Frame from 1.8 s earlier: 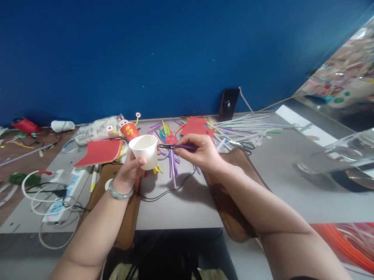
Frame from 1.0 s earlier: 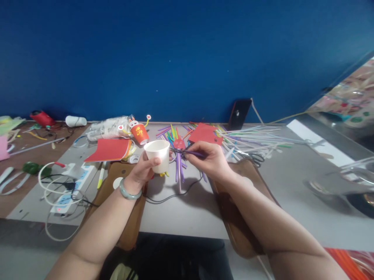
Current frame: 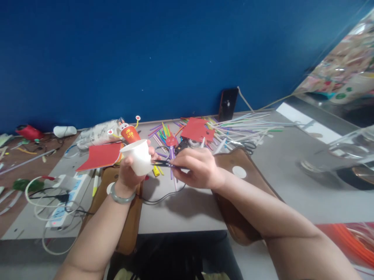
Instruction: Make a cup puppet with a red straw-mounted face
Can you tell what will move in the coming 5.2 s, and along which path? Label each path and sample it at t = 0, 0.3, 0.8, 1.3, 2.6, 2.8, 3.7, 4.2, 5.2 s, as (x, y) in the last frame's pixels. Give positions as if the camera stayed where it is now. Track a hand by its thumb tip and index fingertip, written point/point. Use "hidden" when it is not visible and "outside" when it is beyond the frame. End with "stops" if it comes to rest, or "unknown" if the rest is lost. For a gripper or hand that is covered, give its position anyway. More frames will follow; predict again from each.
white paper cup: (138, 157) (138, 159) (143, 158) (144, 157) (144, 159) (146, 160) stops
purple-handled thread snips: (167, 163) (165, 165) (171, 156) (171, 153) (171, 157) (167, 159) (166, 159) (166, 159) (168, 156)
left hand: (132, 157)/(147, 143) (130, 160)/(147, 145) (144, 160)/(153, 143) (151, 162)/(152, 143) (146, 161)/(154, 142) (148, 162)/(155, 144) (143, 159)/(157, 148) stops
right hand: (173, 166)/(171, 166) (173, 168)/(170, 168) (174, 157)/(173, 160) (173, 156)/(174, 158) (170, 157)/(174, 160) (173, 162)/(171, 163) (175, 161)/(171, 161) (175, 161)/(172, 163) (166, 158)/(174, 161)

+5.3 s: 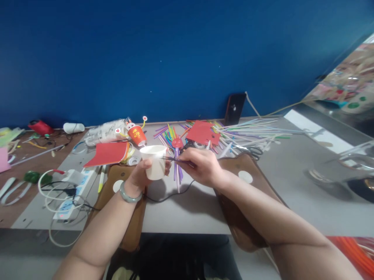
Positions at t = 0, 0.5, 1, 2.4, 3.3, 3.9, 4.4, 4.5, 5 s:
white paper cup: (154, 162) (153, 163) (154, 162) (161, 154) (165, 150) stops
purple-handled thread snips: (177, 160) (176, 158) (174, 161) (186, 144) (190, 142) stops
left hand: (151, 158)/(164, 148) (150, 160)/(163, 149) (151, 158)/(161, 147) (170, 163)/(165, 145) (171, 160)/(157, 143) (171, 161)/(154, 150) stops
right hand: (179, 161)/(180, 163) (173, 160)/(183, 164) (185, 162)/(179, 163) (184, 147)/(187, 154) (187, 145)/(191, 153) (190, 147)/(193, 154) (190, 147)/(194, 154) stops

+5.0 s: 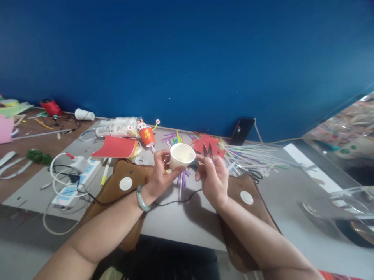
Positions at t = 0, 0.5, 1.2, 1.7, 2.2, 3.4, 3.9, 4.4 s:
purple-handled thread snips: (208, 154) (210, 156) (212, 156) (212, 152) (225, 145) (214, 160) (212, 169) (213, 167)
left hand: (182, 169)/(170, 153) (182, 171)/(167, 154) (183, 172)/(168, 155) (185, 174)/(172, 155) (185, 169)/(177, 153) unknown
right hand: (207, 157)/(207, 165) (209, 160)/(209, 167) (210, 159)/(210, 166) (211, 155)/(211, 162) (221, 148)/(224, 157) (214, 164)/(207, 169) (211, 176)/(206, 179) (212, 170)/(207, 173)

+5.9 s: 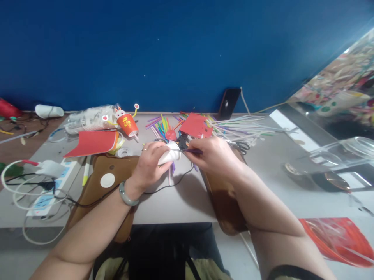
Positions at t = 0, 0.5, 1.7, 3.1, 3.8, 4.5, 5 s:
white paper cup: (169, 153) (170, 154) (171, 158) (172, 173) (166, 152) (169, 187) (171, 157)
purple-handled thread snips: (190, 151) (191, 153) (189, 157) (186, 171) (189, 150) (185, 187) (184, 156)
left hand: (169, 159)/(171, 150) (169, 159)/(173, 147) (169, 162)/(176, 151) (170, 179)/(179, 164) (165, 158)/(171, 145) (167, 195)/(180, 182) (168, 165)/(177, 153)
right hand: (190, 150)/(195, 157) (191, 153)/(196, 158) (191, 155)/(194, 160) (194, 164)/(200, 172) (186, 151)/(189, 156) (189, 176)/(194, 186) (187, 157)/(190, 161)

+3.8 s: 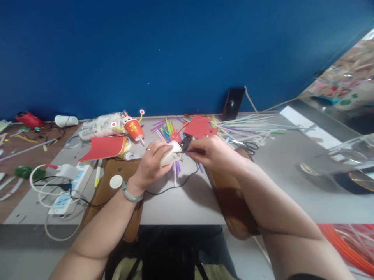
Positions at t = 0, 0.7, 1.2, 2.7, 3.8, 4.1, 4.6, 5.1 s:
white paper cup: (171, 154) (175, 189) (175, 158) (148, 137) (169, 154) stops
purple-handled thread snips: (191, 151) (187, 185) (187, 157) hidden (192, 176) stops
red paper face on purple straws: (175, 139) (175, 139) (175, 139) (174, 151) (281, 99) (213, 157) (202, 125) (206, 130)
left hand: (169, 160)/(175, 147) (172, 196)/(185, 183) (173, 167)/(181, 155) (142, 138)/(144, 133) (173, 168)/(161, 142) (175, 170)/(162, 143) stops
right hand: (189, 152)/(193, 157) (192, 177)/(199, 186) (190, 158)/(194, 163) (173, 162)/(179, 164) (179, 141)/(181, 137) (169, 151)/(169, 151) (171, 147)/(172, 151) (171, 150)/(170, 153)

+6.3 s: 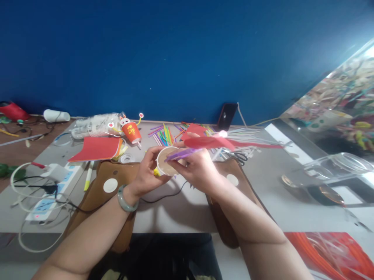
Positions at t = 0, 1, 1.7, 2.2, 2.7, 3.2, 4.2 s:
white paper cup: (168, 162) (173, 155) (174, 158) (174, 152) (172, 148) (171, 149) (174, 147)
red paper face on purple straws: (202, 146) (220, 118) (264, 140) (251, 124) (197, 128) (196, 130) (204, 127)
left hand: (176, 175)/(166, 150) (174, 170)/(166, 148) (171, 172)/(166, 149) (170, 167)/(156, 151) (163, 161)/(158, 151) (162, 159)/(159, 151) (162, 159)/(162, 145)
right hand: (170, 158)/(169, 161) (176, 155)/(177, 152) (177, 160)/(182, 162) (177, 155)/(183, 155) (166, 147)/(163, 143) (165, 144)/(162, 141) (173, 146)/(169, 138)

